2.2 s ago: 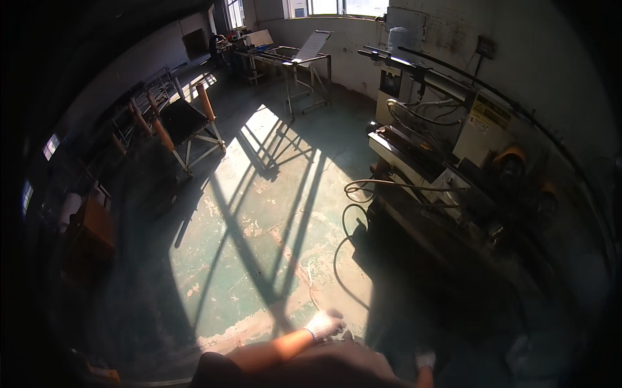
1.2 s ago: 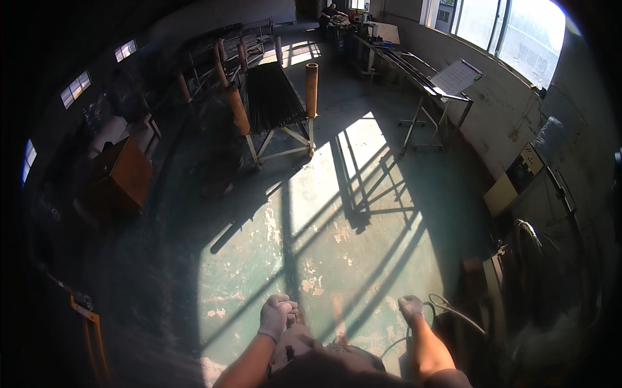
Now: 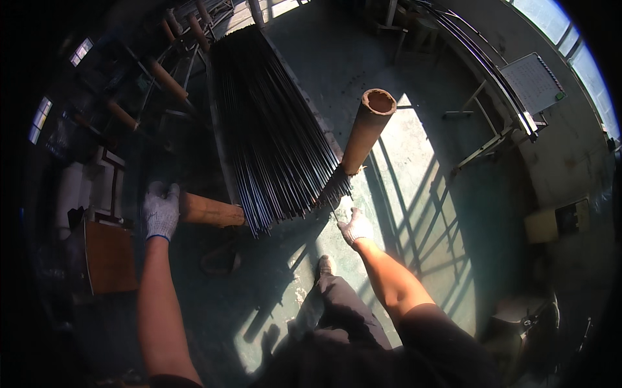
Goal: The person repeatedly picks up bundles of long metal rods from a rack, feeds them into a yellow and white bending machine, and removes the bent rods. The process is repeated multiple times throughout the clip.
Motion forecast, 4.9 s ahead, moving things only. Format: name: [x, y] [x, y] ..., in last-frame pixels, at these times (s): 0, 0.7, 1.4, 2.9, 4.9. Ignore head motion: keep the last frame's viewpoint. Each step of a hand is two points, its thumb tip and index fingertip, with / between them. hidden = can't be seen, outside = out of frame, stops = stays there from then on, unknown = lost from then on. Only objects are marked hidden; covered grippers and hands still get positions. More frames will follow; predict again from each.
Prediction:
bundle of long dark metal rods: hidden hidden [286, 104] outside hidden
left hand: [175, 185]/[166, 184] [187, 170]/[178, 177] [189, 170]/[182, 171] outside outside
right hand: [342, 223]/[356, 209] [321, 187]/[328, 183] [322, 172]/[326, 189] outside unknown

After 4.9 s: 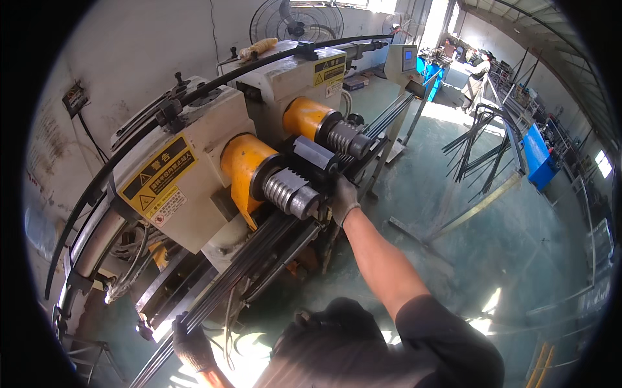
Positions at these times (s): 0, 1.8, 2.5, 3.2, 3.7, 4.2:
bundle of long dark metal rods: [305, 211] [322, 181] [286, 212] [266, 234] [264, 235] [296, 202]
left hand: [191, 324]/[184, 316] [217, 294]/[207, 290] [136, 379]/[133, 373] [136, 385]/[130, 378] [140, 384]/[131, 378] [135, 387]/[130, 377]
right hand: [334, 170]/[324, 172] [349, 237]/[347, 236] [364, 282]/[362, 279] [363, 280]/[361, 277] [366, 284]/[364, 279] [368, 292]/[365, 288]

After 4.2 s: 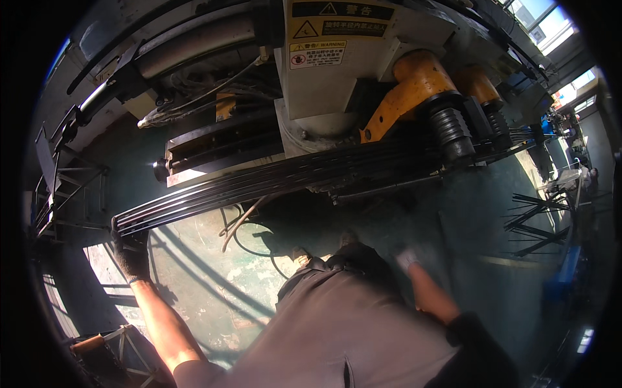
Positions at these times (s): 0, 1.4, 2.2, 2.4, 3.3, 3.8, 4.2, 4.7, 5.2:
bundle of long dark metal rods: [471, 147] [439, 149] [454, 138] [464, 137] [512, 129] [512, 124] [512, 123] [514, 123] [504, 117]
left hand: [115, 229]/[117, 214] [303, 213]/[300, 203] [217, 170]/[224, 146] [191, 115]/[180, 98] [531, 53]/[509, 15] [526, 49]/[507, 25] [529, 48]/[506, 14] [541, 52]/[512, 15] [529, 31]/[511, 8]
right hand: [396, 258]/[394, 253] [443, 185]/[440, 181] [466, 133]/[456, 130] [469, 130]/[462, 127] [444, 140]/[443, 139] [443, 140]/[444, 137] [439, 138]/[442, 134] [433, 138]/[438, 131] [425, 138]/[432, 128]

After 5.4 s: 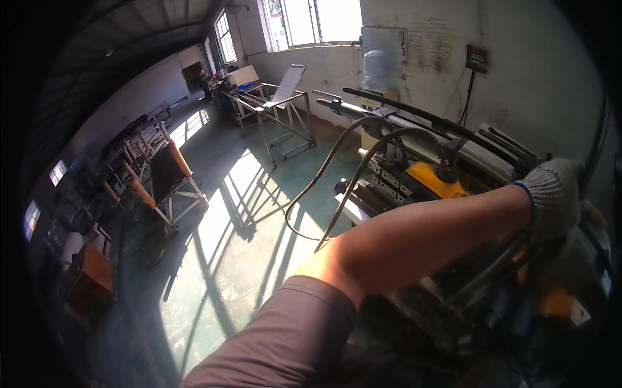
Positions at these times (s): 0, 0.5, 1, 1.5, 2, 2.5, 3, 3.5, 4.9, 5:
bundle of long dark metal rods: [546, 332] [512, 328] [490, 338] outside hidden hidden hidden hidden hidden hidden
left hand: [575, 209]/[574, 191] [554, 210]/[547, 201] [546, 187]/[546, 165] [493, 347]/[509, 312] outside outside outside [236, 382]/[238, 375] [133, 211]/[133, 209] [131, 202]/[130, 200]
right hand: [486, 339]/[502, 336] [487, 338]/[496, 339] [498, 339]/[500, 330] outside unknown

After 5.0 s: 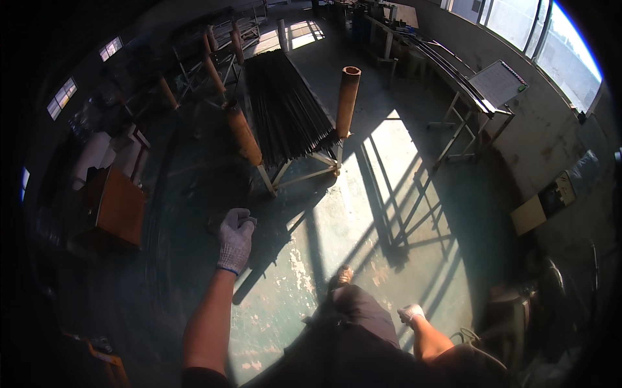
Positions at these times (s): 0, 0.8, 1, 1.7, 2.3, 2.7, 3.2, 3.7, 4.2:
left hand: [251, 222]/[249, 215] [246, 101]/[239, 101] [247, 99]/[242, 101] [247, 100]/[243, 101] [247, 99]/[242, 101] [245, 102]/[241, 103] [242, 105]/[238, 106] [244, 103]/[240, 104] [245, 101]/[242, 102]
right hand: [398, 312]/[399, 319] [301, 148]/[321, 137] [303, 156]/[317, 147] [305, 146]/[313, 149] [309, 134]/[314, 146] [307, 173]/[317, 171] [308, 156]/[307, 160] [306, 163]/[309, 167] [298, 167]/[304, 168]

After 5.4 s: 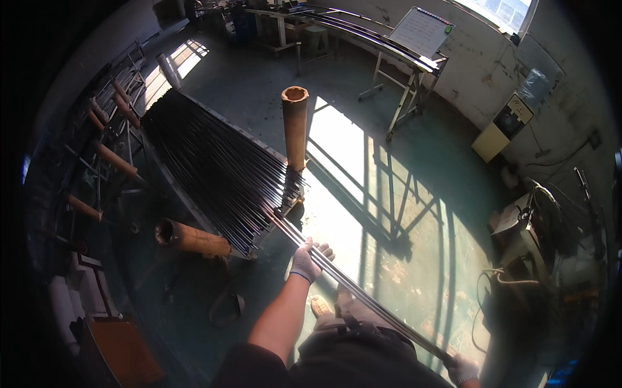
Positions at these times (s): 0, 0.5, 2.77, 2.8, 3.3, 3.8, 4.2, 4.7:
bundle of long dark metal rods: [299, 241] [412, 294] [586, 313] [586, 313] [580, 314] [577, 313] [587, 316] [584, 315]
left hand: [310, 241]/[317, 243] [404, 268]/[404, 270] [581, 273]/[579, 272] [580, 274]/[579, 272] [578, 287]/[579, 283] [576, 278]/[575, 276] [583, 286]/[582, 285] [566, 247]/[566, 246]
right hand: [445, 362]/[455, 363] [468, 357]/[471, 356] [585, 318]/[585, 315] [585, 318]/[584, 315] [580, 319]/[579, 315] [580, 323]/[578, 320] [560, 332]/[559, 331] [536, 345]/[534, 346]

